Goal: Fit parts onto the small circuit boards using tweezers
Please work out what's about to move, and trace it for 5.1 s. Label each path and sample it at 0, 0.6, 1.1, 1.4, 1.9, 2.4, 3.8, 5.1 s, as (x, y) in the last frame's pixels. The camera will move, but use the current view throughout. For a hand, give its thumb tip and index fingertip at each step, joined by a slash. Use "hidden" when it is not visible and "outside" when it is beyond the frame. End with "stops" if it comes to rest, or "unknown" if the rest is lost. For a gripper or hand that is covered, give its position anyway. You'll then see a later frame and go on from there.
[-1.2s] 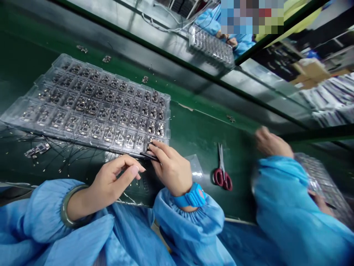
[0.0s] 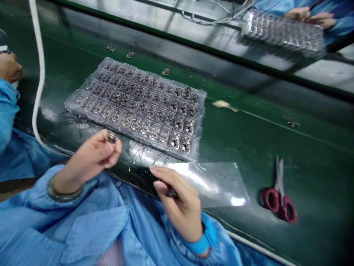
black tweezers: (170, 192) (188, 184) (196, 191) (186, 188) (193, 188) (247, 201) (210, 187) (213, 188)
small black circuit board: (111, 138) (172, 158) (176, 171) (170, 179) (171, 176) (169, 178) (168, 196) (168, 198)
left hand: (113, 144)/(110, 146) (170, 163)/(156, 169) (175, 173)/(174, 166) (172, 168)/(166, 175) (166, 164)/(165, 166) (163, 164)/(159, 172) (168, 188)/(166, 193) (168, 189)/(164, 194)
right hand: (158, 180)/(152, 173) (167, 171)/(167, 162) (171, 178)/(170, 178) (168, 183)/(168, 186) (171, 180)/(172, 185) (247, 191)/(218, 183) (188, 176)/(191, 179) (189, 176)/(193, 180)

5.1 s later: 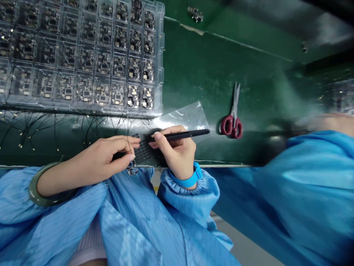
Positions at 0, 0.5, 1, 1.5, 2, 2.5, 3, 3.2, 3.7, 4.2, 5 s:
black tweezers: (178, 136) (177, 136) (176, 135) (175, 135) (191, 149) (173, 137) (173, 138) (171, 146) (203, 157) (151, 153) (162, 160)
small black circuit board: (132, 167) (132, 167) (132, 167) (132, 167) (135, 145) (130, 139) (128, 137) (128, 137) (131, 140) (126, 142) (133, 147)
left hand: (133, 156)/(132, 161) (133, 156)/(131, 162) (134, 155)/(131, 161) (132, 156)/(132, 161) (132, 134)/(132, 138) (127, 127)/(128, 134) (127, 126)/(127, 133) (127, 127)/(127, 133) (126, 125)/(126, 132) (122, 130)/(117, 136) (126, 141)/(129, 138)
right hand: (154, 133)/(159, 135) (153, 133)/(159, 134) (152, 133)/(158, 135) (152, 133)/(158, 135) (174, 138)/(179, 141) (152, 126)/(162, 130) (149, 125)/(157, 129) (145, 133)/(153, 135) (198, 141)/(173, 143) (130, 143)/(130, 144) (139, 151)/(139, 151)

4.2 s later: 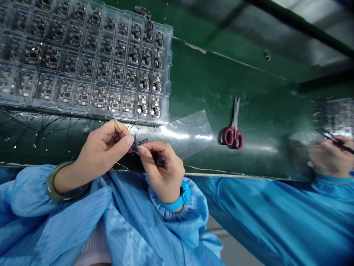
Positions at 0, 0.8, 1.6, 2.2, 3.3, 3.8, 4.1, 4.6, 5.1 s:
black tweezers: (160, 160) (171, 166) hidden (135, 94) hidden hidden (93, 9) (98, 9) (101, 18)
small black circuit board: (136, 147) (143, 153) (137, 105) (133, 80) hidden hidden hidden hidden hidden
left hand: (133, 136)/(128, 141) (137, 146)/(140, 143) (130, 161)/(140, 148) (137, 158)/(140, 157) (136, 158)/(142, 161) (137, 163)/(141, 166) (134, 161)/(137, 167) (130, 148)/(132, 151) (131, 148)/(131, 149)
right hand: (140, 148)/(140, 150) (148, 157)/(149, 156) outside (142, 91)/(133, 86) unknown

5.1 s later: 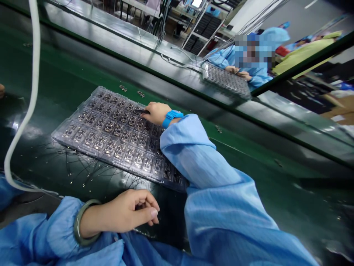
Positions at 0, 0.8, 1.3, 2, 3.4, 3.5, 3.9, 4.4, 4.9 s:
black tweezers: (146, 112) (158, 153) (178, 222) (222, 246) (207, 225) (203, 222) stops
small black circuit board: hidden hidden hidden (188, 248) (194, 258) (194, 256) (190, 245) (190, 243) (190, 242)
left hand: (162, 213)/(157, 212) (137, 156)/(152, 174) (161, 233)/(167, 228) (173, 229)/(168, 220) (168, 232)/(165, 236) (166, 234)/(163, 240) (164, 231)/(163, 236) stops
right hand: (142, 115)/(145, 113) (167, 189)/(145, 183) (159, 222)/(159, 218) (193, 225)/(185, 221) (190, 212)/(191, 212) (186, 211)/(187, 212) (182, 210)/(184, 214) stops

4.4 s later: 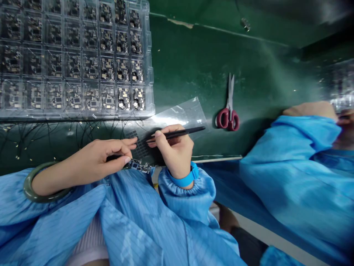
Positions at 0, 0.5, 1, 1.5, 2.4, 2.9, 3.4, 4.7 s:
black tweezers: (175, 134) (174, 133) (186, 137) (168, 143) (167, 154) (190, 140) (172, 136) (157, 143)
small black circuit board: (139, 166) (139, 165) (138, 162) (131, 155) (131, 151) (135, 142) (130, 146) (127, 142)
left hand: (130, 160)/(133, 162) (130, 159)/(132, 163) (131, 156)/(132, 160) (130, 150)/(130, 152) (129, 147)/(127, 150) (122, 141)/(123, 142) (123, 142)/(124, 143) (118, 139)/(119, 142)
right hand: (154, 132)/(158, 134) (152, 131)/(157, 134) (172, 129)/(172, 135) (145, 137)/(151, 142) (140, 146)/(144, 148) (191, 134)/(164, 130) (153, 130)/(156, 129) (137, 139)/(137, 139)

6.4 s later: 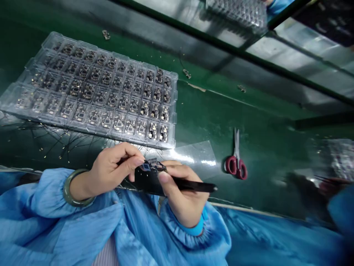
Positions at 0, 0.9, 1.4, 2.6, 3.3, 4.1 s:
black tweezers: (187, 185) (147, 147) (143, 143) (192, 168) (187, 168) (185, 171)
small black circuit board: (152, 166) (143, 126) (142, 126) (144, 129) stops
left hand: (140, 158)/(141, 161) (130, 150)/(140, 146) (130, 146)/(140, 142) (106, 76)/(103, 81) (143, 171)/(159, 161) (147, 153)/(149, 155)
right hand: (160, 171)/(165, 170) (143, 142)/(140, 132) (143, 141)/(140, 132) (183, 162)/(181, 155) (166, 160)/(155, 168) (167, 160)/(157, 162)

